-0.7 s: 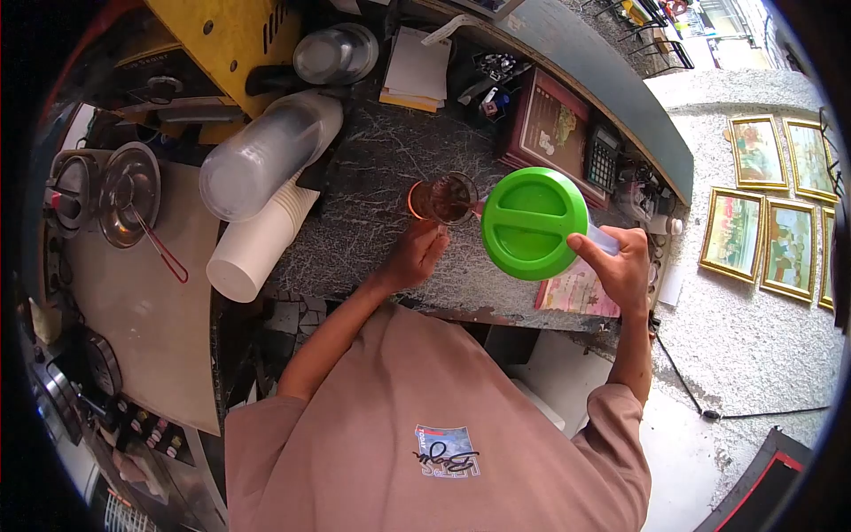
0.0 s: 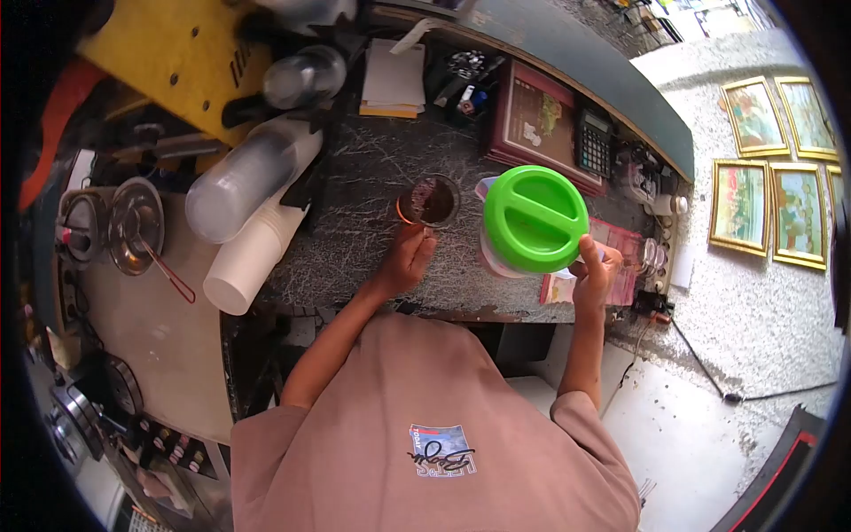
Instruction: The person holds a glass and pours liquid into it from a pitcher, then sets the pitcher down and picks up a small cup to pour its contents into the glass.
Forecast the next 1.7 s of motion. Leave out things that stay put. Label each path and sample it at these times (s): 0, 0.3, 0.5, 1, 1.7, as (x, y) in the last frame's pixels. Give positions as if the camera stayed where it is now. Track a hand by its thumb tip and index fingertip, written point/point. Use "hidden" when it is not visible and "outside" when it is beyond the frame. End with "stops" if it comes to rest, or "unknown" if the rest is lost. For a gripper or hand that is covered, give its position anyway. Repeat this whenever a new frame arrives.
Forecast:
plastic pitcher with green lid: (532, 223) (585, 247) (618, 248) stops
left hand: (435, 242)/(432, 247) (431, 240)/(430, 248) (428, 239)/(429, 247) (429, 237)/(430, 246) (428, 238)/(426, 230)
right hand: (585, 233)/(570, 249) (639, 279)/(622, 277) (653, 288)/(637, 285) (647, 283)/(634, 275) (417, 224)/(438, 191)

